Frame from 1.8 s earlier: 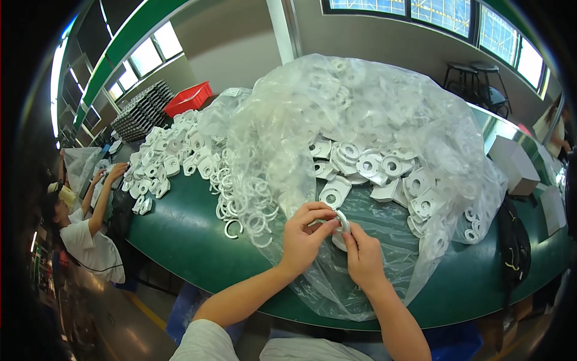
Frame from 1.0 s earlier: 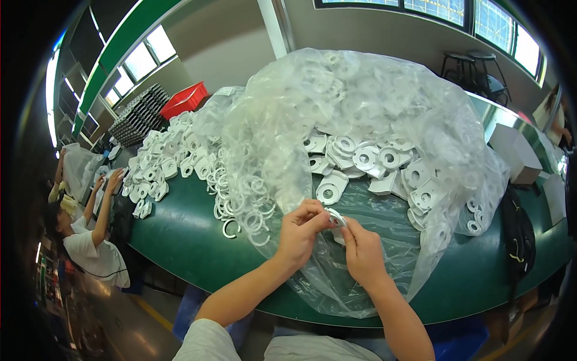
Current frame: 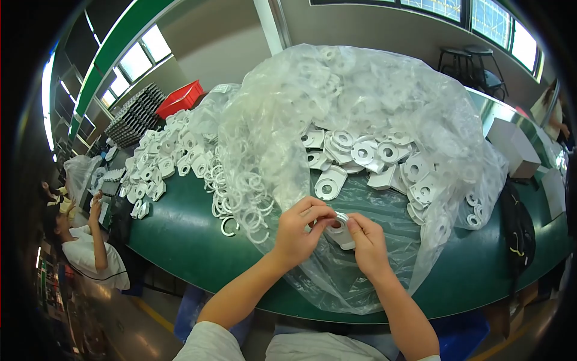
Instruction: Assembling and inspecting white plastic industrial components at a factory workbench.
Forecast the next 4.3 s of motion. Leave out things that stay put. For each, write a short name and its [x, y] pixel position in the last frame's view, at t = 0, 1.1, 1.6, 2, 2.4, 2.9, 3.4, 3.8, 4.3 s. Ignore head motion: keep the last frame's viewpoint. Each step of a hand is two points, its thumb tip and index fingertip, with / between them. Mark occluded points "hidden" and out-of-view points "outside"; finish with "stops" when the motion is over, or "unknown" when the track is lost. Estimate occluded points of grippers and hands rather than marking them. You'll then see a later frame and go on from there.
white plastic plate with round hole: [340, 232] [346, 245] [348, 225] [349, 231] [338, 225] [348, 222] [353, 219] [345, 228] [341, 229]
left hand: [329, 220]/[332, 215] [335, 228]/[338, 222] [334, 227]/[340, 216] [337, 232]/[344, 223] [332, 217]/[337, 200] [338, 227]/[341, 201] [330, 227]/[340, 216] [331, 229]/[336, 220] [330, 214]/[334, 208]
right hand: [350, 219]/[338, 221] [349, 222]/[345, 232] [347, 230]/[347, 221] [350, 234]/[348, 227] [343, 232]/[338, 214] [350, 227]/[347, 214] [350, 231]/[346, 215] [351, 233]/[346, 218] [350, 225]/[342, 218]

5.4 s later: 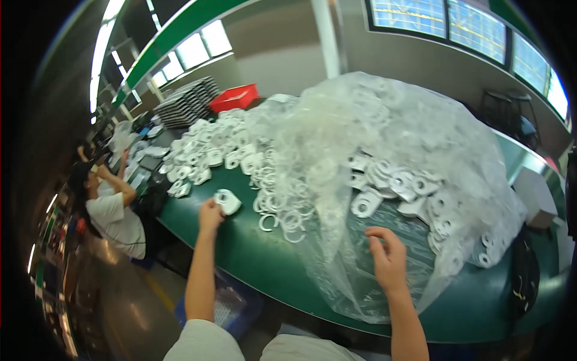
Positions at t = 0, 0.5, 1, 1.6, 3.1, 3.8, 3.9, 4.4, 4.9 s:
white plastic plate with round hole: [366, 203] [373, 203] [396, 238] [381, 233] [384, 239] [386, 235] [386, 234] [384, 235] [389, 232]
white C-shaped plastic ring: [268, 222] [268, 222] [268, 222] [268, 222] hidden [276, 237] [271, 235] [261, 248] [388, 220]
left hand: [223, 204]/[223, 197] [366, 214]/[364, 208] [389, 248]/[404, 239] [473, 243]/[474, 241] [302, 224]/[305, 217] [275, 230]/[275, 223] [273, 230]/[272, 224] [260, 240]/[266, 235] [375, 220]/[377, 217]
right hand: [375, 239]/[371, 234] [388, 237]/[383, 233] [382, 230]/[385, 221] [370, 231]/[373, 222] [385, 238]/[384, 232] [399, 229]/[386, 226] [396, 231]/[385, 225] [389, 240]/[386, 226] [386, 245]/[388, 224]

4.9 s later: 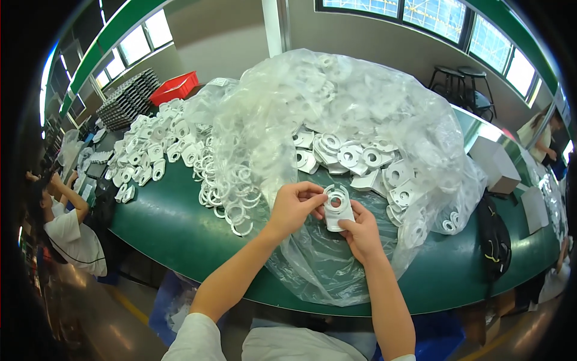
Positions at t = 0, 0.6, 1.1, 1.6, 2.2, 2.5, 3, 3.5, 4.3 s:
white plastic plate with round hole: [338, 209] [336, 210] [335, 211] [338, 212] [336, 214] [333, 214] [337, 217] [330, 217] [331, 230]
white C-shaped plastic ring: [335, 197] [332, 201] [332, 204] [334, 204] [332, 205] [329, 205] [335, 208] [331, 208] [329, 221]
left hand: [322, 198]/[323, 195] [325, 204]/[324, 200] [324, 207]/[321, 208] [325, 208]/[320, 207] [321, 202]/[321, 204] [319, 201]/[320, 201] [322, 206]/[324, 203] [321, 209]/[327, 201] [325, 214]/[326, 208]
right hand: [337, 223]/[336, 200] [336, 223]/[336, 201] [336, 220]/[337, 201] [336, 215]/[339, 199] [334, 217]/[336, 201] [331, 216]/[332, 204] [342, 208]/[331, 209] [334, 211]/[324, 211] [337, 212]/[337, 223]

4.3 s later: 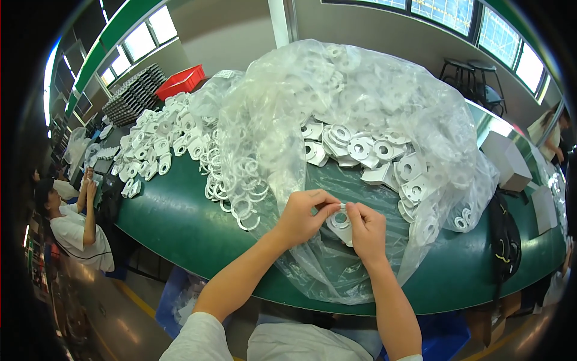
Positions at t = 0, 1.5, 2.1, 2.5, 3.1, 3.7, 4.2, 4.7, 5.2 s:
white plastic plate with round hole: [342, 225] [345, 210] [347, 209] [208, 198] hidden hidden hidden hidden hidden
white plastic plate with round hole: [315, 153] [315, 153] [315, 153] [315, 153] [315, 153] [321, 200] [343, 187] [339, 189] [346, 199]
white C-shaped plastic ring: [340, 217] [342, 201] [344, 201] [204, 191] hidden hidden hidden hidden hidden
left hand: [337, 208]/[337, 203] [337, 216]/[343, 189] [330, 200]/[336, 194] [193, 190]/[197, 187] [233, 161]/[234, 149] [318, 215]/[317, 208] [319, 204]/[322, 184] [444, 227]/[448, 224] [324, 207]/[342, 191]
right hand: [349, 206]/[348, 218] [347, 216]/[344, 200] [348, 214]/[344, 203] [351, 206]/[342, 207] [343, 204]/[336, 210] [342, 197]/[341, 187] [346, 187]/[337, 181] [340, 194]/[337, 181] [341, 202]/[341, 186]

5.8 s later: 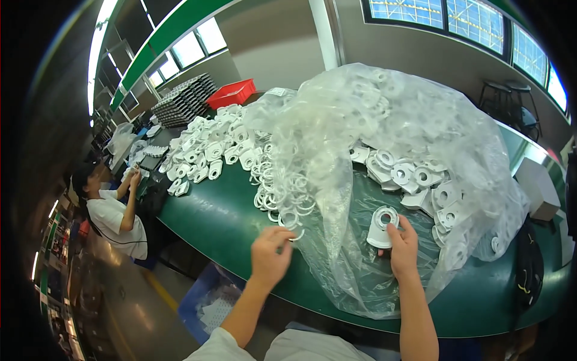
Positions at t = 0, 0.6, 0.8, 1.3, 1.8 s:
white C-shaped plastic ring: [293, 232] [286, 196] [357, 197] [379, 208] [381, 217]
left hand: [295, 244]/[301, 233] [294, 191]/[299, 180] [351, 189]/[356, 185] [366, 207]/[367, 204] [370, 216]/[370, 212]

